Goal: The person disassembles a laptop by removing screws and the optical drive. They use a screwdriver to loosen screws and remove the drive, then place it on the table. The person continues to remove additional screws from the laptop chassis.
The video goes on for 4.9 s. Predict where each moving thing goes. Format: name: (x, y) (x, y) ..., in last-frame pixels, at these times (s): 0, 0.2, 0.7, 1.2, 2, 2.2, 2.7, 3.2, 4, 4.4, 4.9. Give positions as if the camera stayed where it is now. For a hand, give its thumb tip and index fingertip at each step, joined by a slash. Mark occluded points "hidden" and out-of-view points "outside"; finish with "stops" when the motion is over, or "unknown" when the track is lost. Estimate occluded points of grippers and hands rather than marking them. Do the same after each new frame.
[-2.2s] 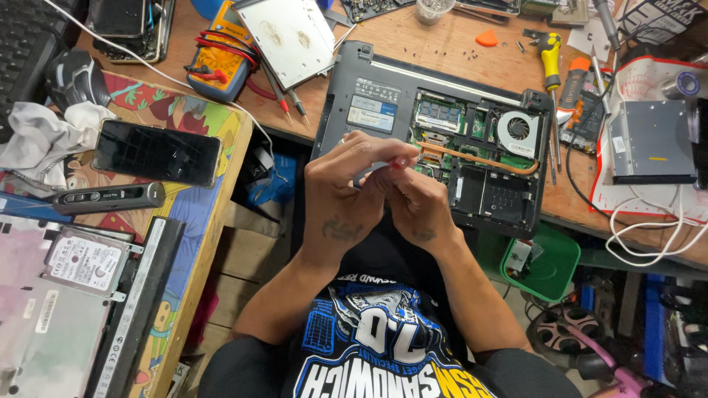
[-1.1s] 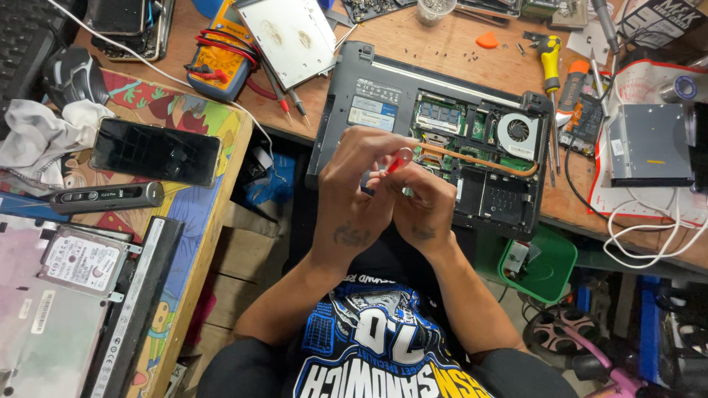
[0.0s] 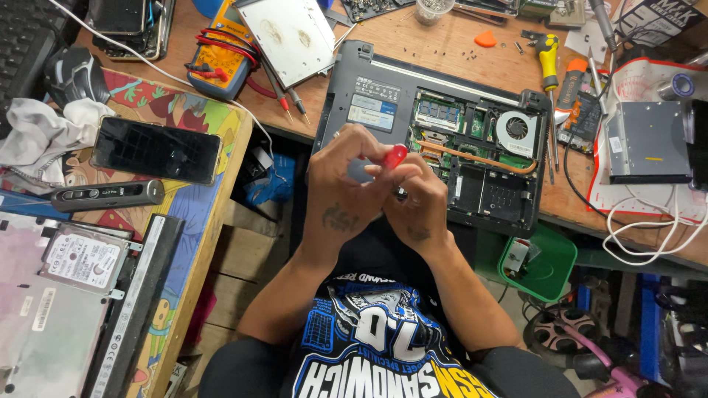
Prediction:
red-handled screwdriver: (392, 161) (392, 162) (382, 160) (394, 156) (422, 145) (443, 138) (532, 126) (549, 115) (451, 115) (344, 137) (338, 140)
left hand: (410, 167)/(383, 159) (407, 158)/(395, 150) (397, 163)/(378, 147) (393, 160)/(387, 151) (365, 169)/(371, 153) (380, 188)/(379, 166) (395, 104)/(397, 101) (400, 40)/(406, 44) (327, 104)/(326, 92) (317, 186)/(305, 170) (318, 186)/(305, 171)
right hand: (374, 181)/(378, 171) (379, 179)/(380, 173) (378, 184)/(372, 171) (379, 183)/(378, 166) (394, 165)/(392, 148) (407, 158)/(407, 142) (470, 134)/(476, 125) (491, 125)/(499, 114) (405, 134)/(412, 124) (324, 158)/(323, 146) (319, 161)/(319, 150)

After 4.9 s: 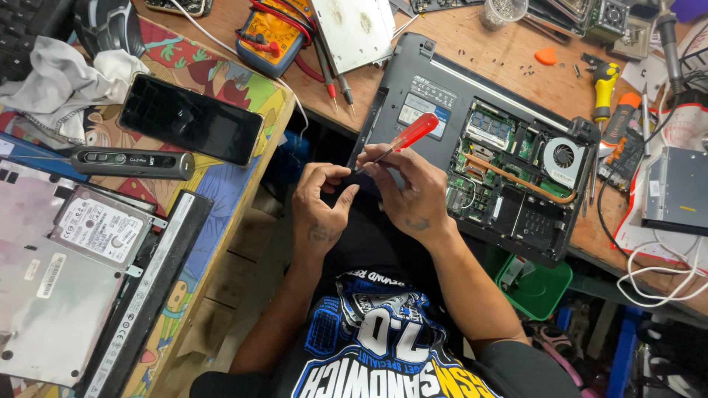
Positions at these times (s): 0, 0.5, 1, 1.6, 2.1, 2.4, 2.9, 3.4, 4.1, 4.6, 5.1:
red-handled screwdriver: (396, 147) (416, 142) (586, 127) (614, 128) (551, 108) (457, 100) (410, 98) (396, 96) (396, 94) (406, 93) (400, 103)
left hand: (357, 187)/(346, 169) (363, 178)/(355, 166) (461, 64)/(454, 66) (450, 26)/(456, 33) (404, 59)/(408, 50) (349, 128)/(354, 120) (348, 137)/(359, 125) (366, 98)/(377, 79) (401, 93)/(391, 84) (403, 92)/(432, 60) (432, 102)/(422, 68)
right hand: (370, 165)/(374, 154) (383, 162)/(384, 147) (510, 131)/(524, 121) (544, 129)/(559, 121) (490, 121)/(504, 106) (417, 120)/(423, 100) (382, 120)/(392, 112) (377, 120)/(382, 112) (387, 124)/(380, 114) (391, 133)/(394, 131) (386, 132)/(385, 128)

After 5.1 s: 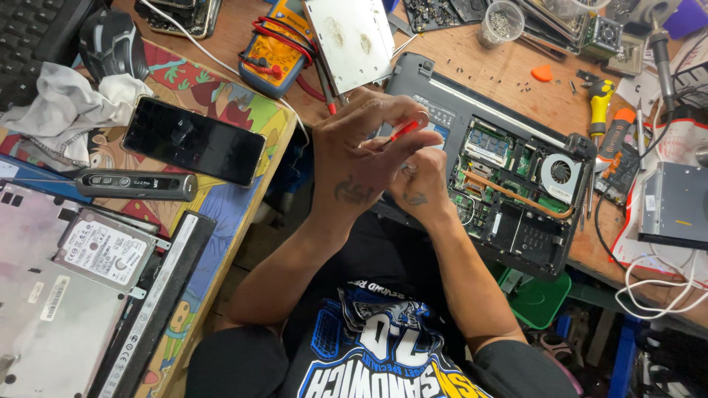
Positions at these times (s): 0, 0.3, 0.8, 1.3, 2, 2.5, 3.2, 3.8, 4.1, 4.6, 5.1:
red-handled screwdriver: (398, 134) (401, 125) (388, 122) (393, 124) (395, 124) (429, 119) (602, 140) (603, 146) (592, 141) (459, 94) (442, 93)
left hand: (430, 139)/(421, 108) (398, 138)/(420, 98) (415, 126)/(383, 107) (383, 130)/(385, 121) (390, 133)/(379, 118) (365, 157)/(366, 137) (433, 100)/(433, 98) (440, 57)/(446, 63) (434, 27)/(442, 26) (378, 88)/(384, 83) (355, 94)/(360, 87)
right hand: (383, 157)/(383, 154) (386, 157)/(380, 154) (379, 149)/(378, 142) (371, 155)/(368, 138) (371, 148)/(370, 137) (385, 137)/(390, 122) (541, 126)/(554, 115) (537, 127)/(549, 118) (527, 124)/(538, 113) (420, 111)/(427, 98) (408, 107)/(411, 100)

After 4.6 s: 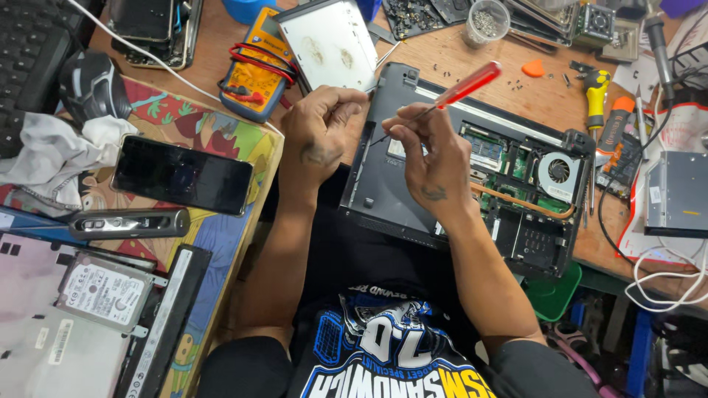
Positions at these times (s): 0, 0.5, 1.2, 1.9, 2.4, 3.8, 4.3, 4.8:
red-handled screwdriver: (438, 104) (421, 104) (514, 101) (453, 13) outside outside outside outside
left hand: (355, 105)/(361, 98) (332, 112)/(337, 104) (347, 120)/(348, 112) (372, 127)/(370, 99) (368, 86)/(370, 59) outside outside (420, 2)/outside
right hand: (400, 124)/(406, 111) (388, 120)/(390, 113) (458, 114)/(467, 99) (421, 37)/(424, 31) (398, 28)/(410, 24) (405, 29)/(402, 27) (398, 33)/(394, 20) (401, 33)/(395, 26)

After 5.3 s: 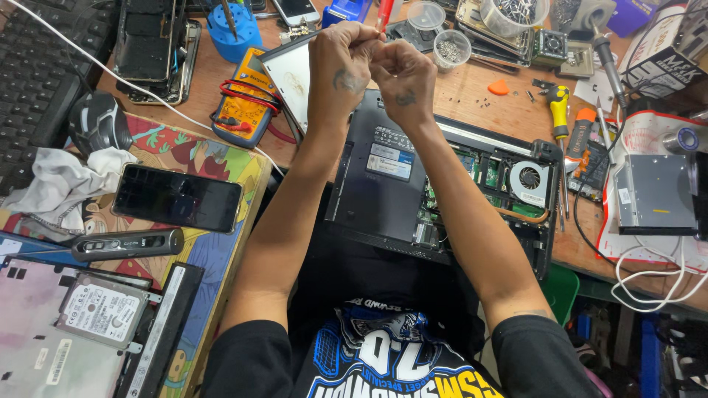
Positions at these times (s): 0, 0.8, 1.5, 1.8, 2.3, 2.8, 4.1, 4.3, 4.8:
red-handled screwdriver: (379, 30) (378, 31) (380, 32) (374, 29) (381, 25) (385, 25) (477, 25) (470, 30) (427, 32)
left hand: (380, 38)/(379, 33) (380, 41)/(373, 41) (385, 48)/(371, 48) (380, 41)/(378, 34) (382, 42)/(379, 33) (383, 49)/(370, 36) (424, 88)/(421, 91) (415, 76)/(420, 75) (373, 68)/(385, 64)
right hand: (371, 64)/(375, 60) (371, 66)/(375, 63) (376, 67)/(376, 67) (370, 71)/(366, 70) (371, 66)/(365, 58) (376, 60)/(376, 54) (462, 37)/(466, 26) (457, 44)/(462, 34) (404, 64)/(412, 51)

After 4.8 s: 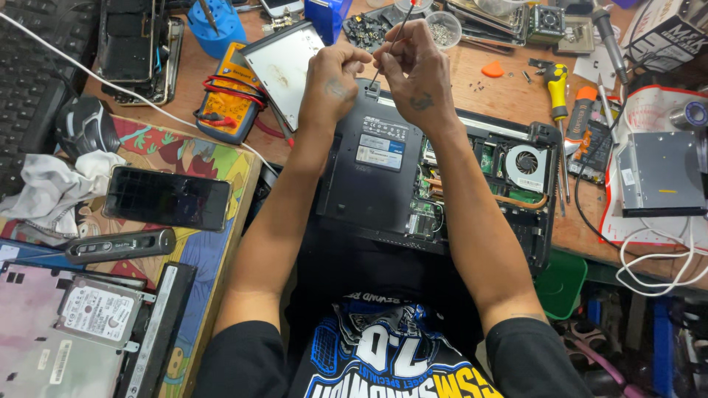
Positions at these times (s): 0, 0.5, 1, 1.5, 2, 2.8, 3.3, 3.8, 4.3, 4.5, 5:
red-handled screwdriver: (406, 18) (391, 27) (381, 32) (382, 29) (392, 25) (381, 30) (377, 30) (375, 31) (387, 23) (384, 21) (382, 27)
left hand: (354, 58)/(367, 54) (345, 56)/(357, 52) (374, 30)/(382, 14) (386, 29)/(389, 17) (387, 35)/(386, 25) (386, 39)/(383, 28) (389, 39)/(368, 38) (381, 41)/(367, 40) (372, 23)/(366, 14) (362, 25)/(362, 21) (356, 27)/(360, 24)
right hand: (385, 53)/(392, 39) (369, 63)/(381, 55) (369, 66)/(372, 62) (378, 73)/(376, 68) (377, 65)/(381, 63) (372, 56)/(372, 55) (368, 61)/(369, 51) (366, 64)/(363, 51) (374, 52)/(374, 38) (372, 54)/(372, 38) (368, 58)/(373, 52)

